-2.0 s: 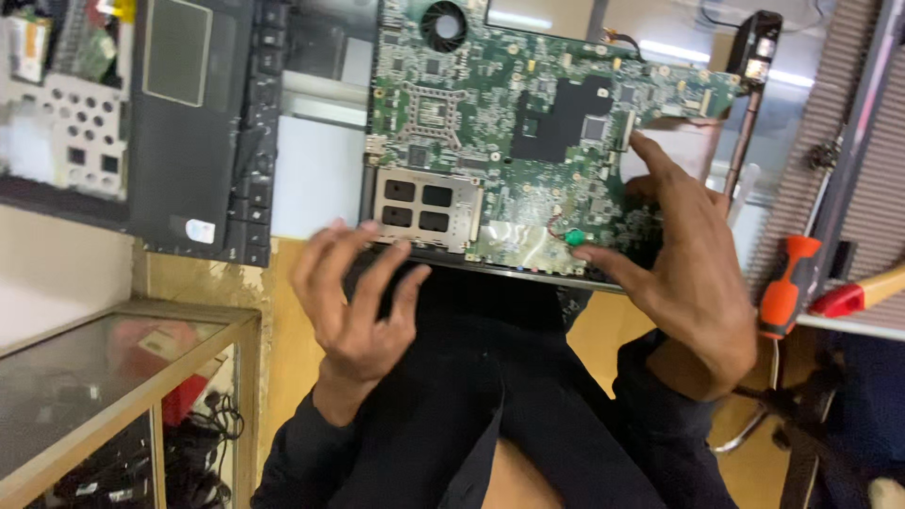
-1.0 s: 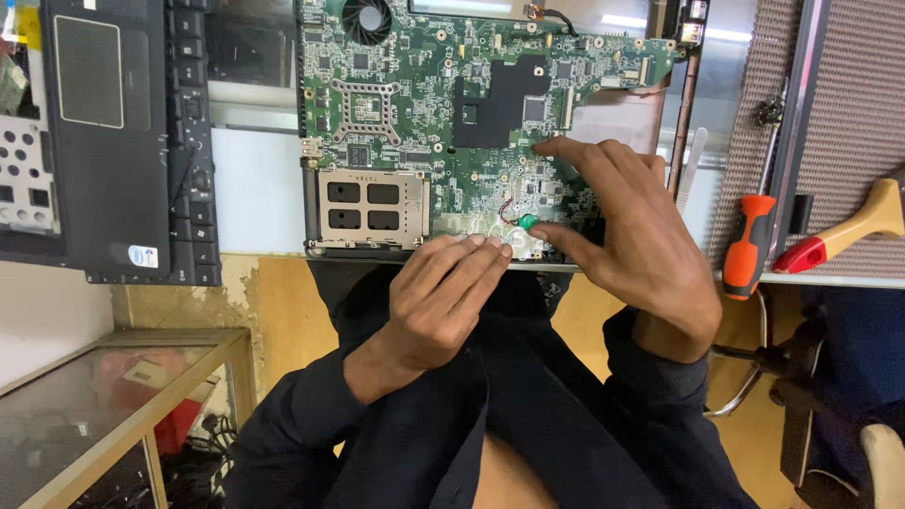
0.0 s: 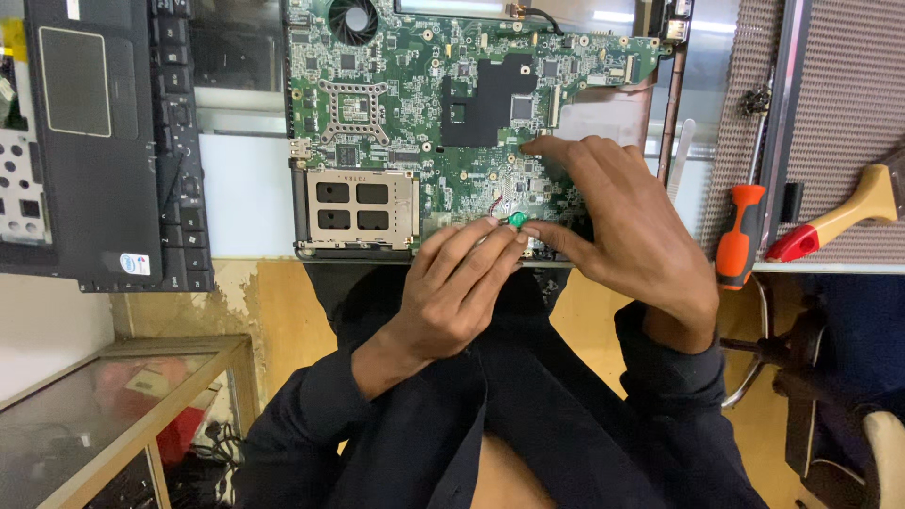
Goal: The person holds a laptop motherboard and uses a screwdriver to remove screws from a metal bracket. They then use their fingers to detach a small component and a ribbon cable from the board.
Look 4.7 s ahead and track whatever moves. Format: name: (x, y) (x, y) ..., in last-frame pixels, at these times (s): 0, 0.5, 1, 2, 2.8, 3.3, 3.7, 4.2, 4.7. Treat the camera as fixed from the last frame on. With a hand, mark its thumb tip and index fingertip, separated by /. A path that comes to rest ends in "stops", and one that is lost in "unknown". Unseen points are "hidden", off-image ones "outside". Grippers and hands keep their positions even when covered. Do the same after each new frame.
left hand: (522, 264)/(523, 243) (518, 253)/(521, 248) (517, 261)/(524, 246) (524, 265)/(518, 240) (554, 259)/(543, 218) (546, 259)/(538, 220) (548, 261)/(538, 225) (545, 262)/(529, 218) (538, 261)/(563, 238)
right hand: (524, 234)/(530, 161) (533, 221)/(533, 157) (550, 273)/(552, 249) (559, 262)/(546, 256) (674, 109)/(688, 36) (688, 148)/(694, 85) (638, 118)/(620, 50) (603, 99)/(610, 42) (590, 113)/(593, 16)

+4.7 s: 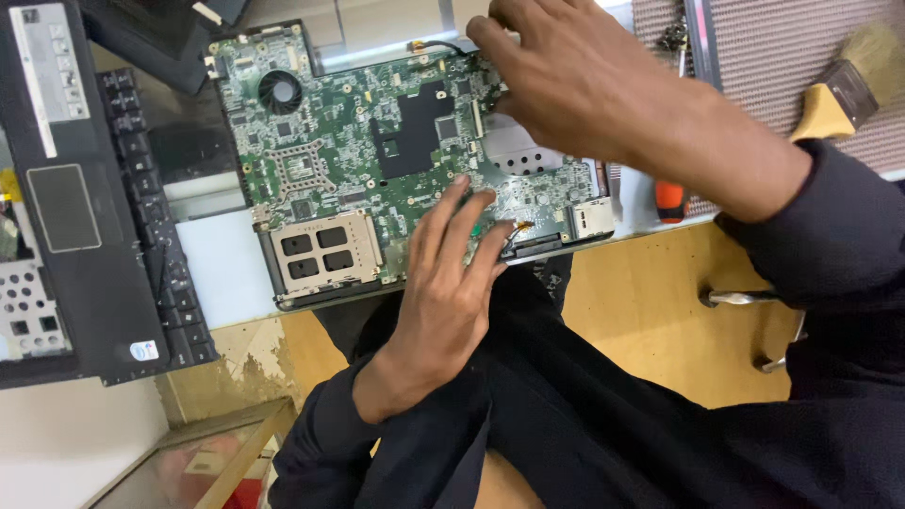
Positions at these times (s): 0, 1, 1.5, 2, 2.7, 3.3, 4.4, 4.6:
left hand: (495, 260)/(507, 233) (498, 255)/(506, 206) (507, 259)/(490, 234) (483, 273)/(486, 263) (490, 265)/(481, 262) (486, 272)/(483, 266) (430, 300)/(468, 304) (428, 296)/(473, 297)
right hand: (506, 114)/(479, 32) (572, 233)/(559, 183) (576, 233)/(529, 173) (509, 249)/(520, 187) (493, 259)/(518, 199) (493, 258)/(523, 198) (440, 170)/(409, 71) (437, 168)/(408, 74)

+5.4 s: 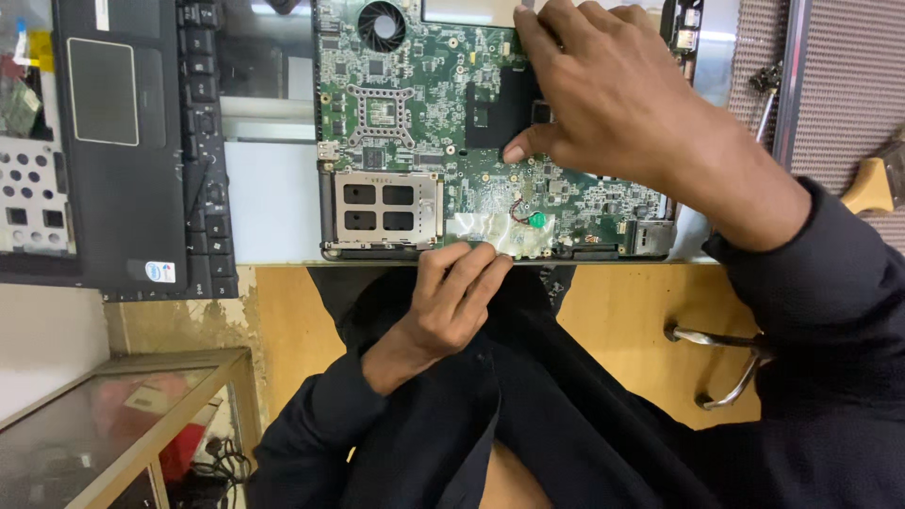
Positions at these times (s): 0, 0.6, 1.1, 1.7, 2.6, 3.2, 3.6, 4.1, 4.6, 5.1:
green laptop motherboard: (474, 140) (472, 140) (475, 137) (471, 137) (477, 138) (480, 128) (478, 121) (484, 120) (492, 138) (488, 143)
left hand: (494, 270)/(502, 264) (515, 262)/(523, 252) (515, 271)/(525, 252) (440, 257)/(390, 210) (466, 266)/(416, 205) (485, 251)/(492, 205) (464, 252)/(489, 204) (504, 251)/(495, 198) (460, 145)/(533, 75) (539, 153)/(551, 58)
right hand: (504, 169)/(521, 9) (501, 169)/(521, 11) (505, 165)/(526, 13) (516, 169)/(550, 50) (583, 91)/(586, 27) (594, 105)/(570, 53) (591, 83)/outside (605, 93)/(615, 30) (607, 246)/(616, 177) (600, 235)/(617, 195)

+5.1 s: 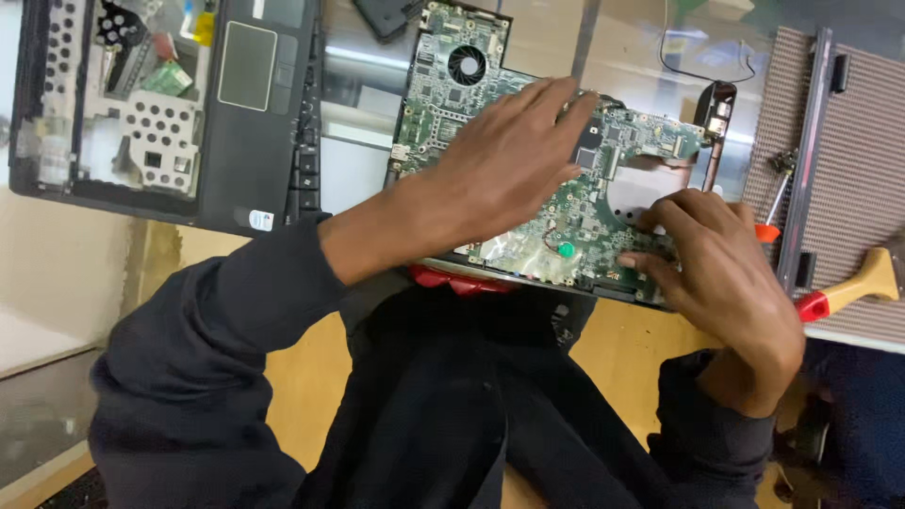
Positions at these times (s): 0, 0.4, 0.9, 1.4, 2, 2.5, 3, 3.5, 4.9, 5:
green laptop motherboard: (537, 170) (528, 168) (531, 159) (533, 159) (543, 173) (534, 170) (530, 165) (526, 163) (515, 164) (516, 164)
left hand: (581, 180)/(604, 105) (613, 148)/(634, 62) (645, 150)/(639, 140) (653, 168)/(634, 138) (616, 132)/(621, 134) (651, 142)/(660, 139) (657, 118)/(629, 130) (645, 108)/(681, 109) unknown
right hand: (623, 267)/(643, 236) (609, 268)/(640, 245) (608, 265)/(633, 235) (594, 265)/(622, 216) (578, 300)/(572, 290) (545, 291)/(544, 286) (538, 289)/(539, 287) (540, 296)/(535, 285) (607, 271)/(627, 204) (609, 269)/(629, 204)

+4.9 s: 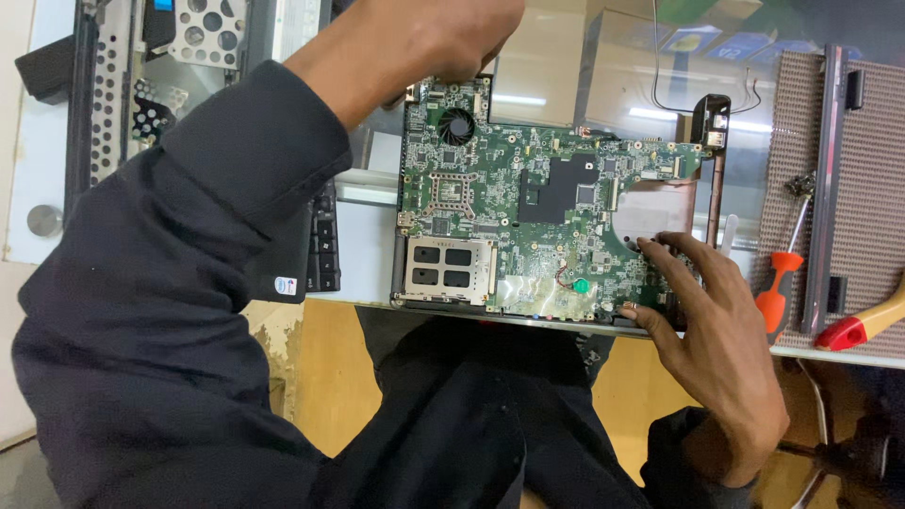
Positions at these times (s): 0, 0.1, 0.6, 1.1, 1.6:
right hand: (627, 315)/(641, 247) (628, 313)/(642, 247) (631, 311)/(644, 248) (612, 320)/(634, 253) (652, 287)/(646, 257)

